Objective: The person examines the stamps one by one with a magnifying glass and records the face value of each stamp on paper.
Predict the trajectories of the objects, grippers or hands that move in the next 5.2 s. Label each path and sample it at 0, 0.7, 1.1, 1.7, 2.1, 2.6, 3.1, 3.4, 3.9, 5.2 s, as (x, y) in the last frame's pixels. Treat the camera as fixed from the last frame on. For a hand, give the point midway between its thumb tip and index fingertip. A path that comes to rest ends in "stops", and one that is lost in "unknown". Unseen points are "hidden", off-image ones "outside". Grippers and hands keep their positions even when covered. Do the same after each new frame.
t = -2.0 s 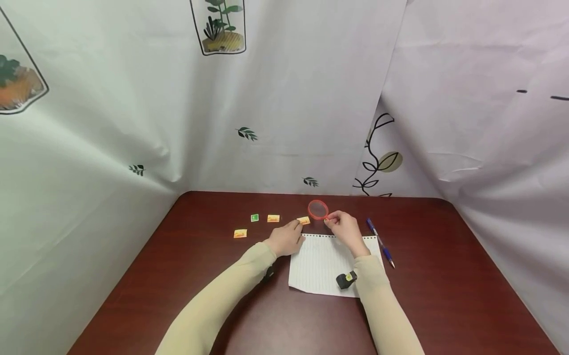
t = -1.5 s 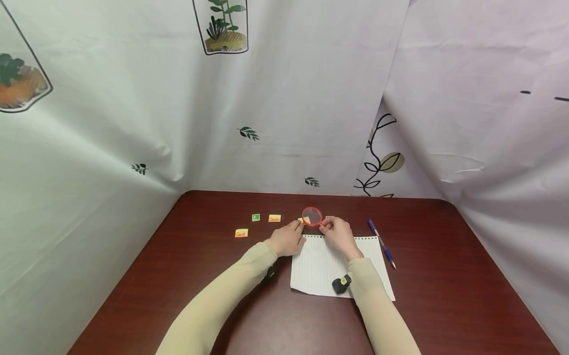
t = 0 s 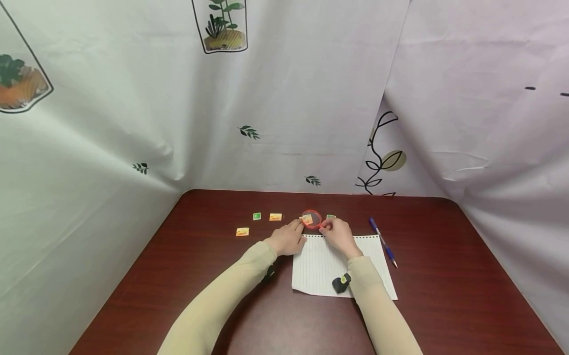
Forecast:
red magnifying glass: (313, 221) (315, 213) (334, 210) (383, 208) (411, 214) (423, 225) (421, 234) (421, 237) (418, 243) (415, 247)
right hand: (318, 230) (321, 224) (341, 221) (391, 219) (420, 227) (433, 239) (432, 249) (431, 252) (429, 257) (427, 261)

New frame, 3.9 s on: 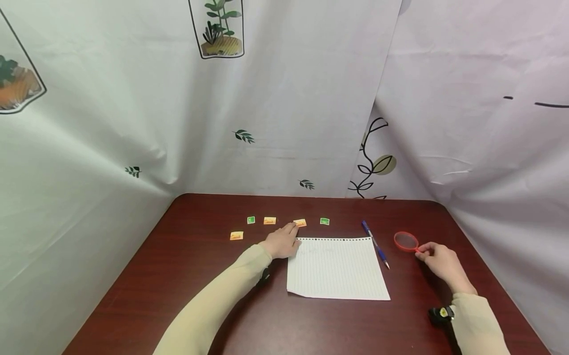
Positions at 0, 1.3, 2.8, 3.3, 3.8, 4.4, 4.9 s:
right hand: (419, 257) (417, 261) (403, 251) (388, 258) (381, 261) stops

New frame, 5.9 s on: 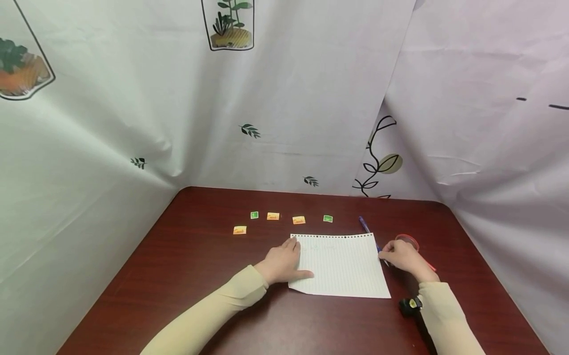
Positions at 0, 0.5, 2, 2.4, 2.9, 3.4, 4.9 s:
blue ballpoint pen: (373, 240) (375, 233) (389, 217) (399, 221) (400, 225) (385, 229) (367, 232)
right hand: (382, 260) (382, 252) (380, 239) (378, 236) (377, 235) (363, 237) (346, 243)

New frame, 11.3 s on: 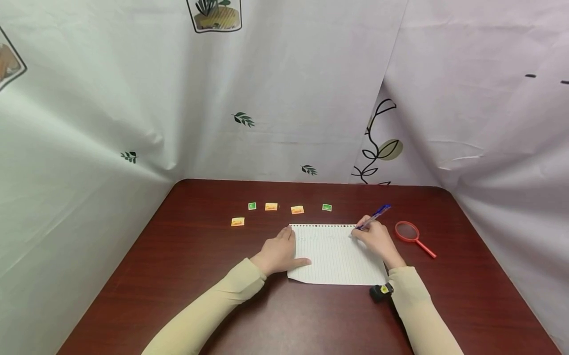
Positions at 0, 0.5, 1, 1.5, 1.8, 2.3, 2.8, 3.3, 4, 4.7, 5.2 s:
blue ballpoint pen: (371, 220) (372, 220) (373, 219) (375, 218) (375, 218) (376, 209) (379, 207) (380, 210) (381, 224) (381, 227) (379, 229)
right hand: (354, 233) (355, 232) (357, 233) (359, 232) (358, 232) (363, 224) (370, 221) (375, 227) (380, 240) (382, 245) (382, 245)

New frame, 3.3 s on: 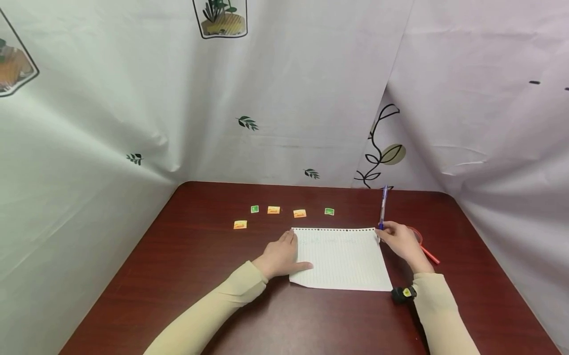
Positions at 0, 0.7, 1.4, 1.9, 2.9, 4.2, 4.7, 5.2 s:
red magnifying glass: (418, 238) (418, 238) (418, 238) (418, 238) (418, 238) (414, 242) (413, 243) (406, 234)
blue ballpoint pen: (382, 214) (383, 228) (383, 231) (381, 233) stops
left hand: (300, 253) (300, 253) (299, 253) (299, 253) (304, 240) (322, 224) stops
right hand: (378, 231) (383, 244) (384, 249) (384, 250) (389, 246) (423, 247) (425, 254) (416, 245)

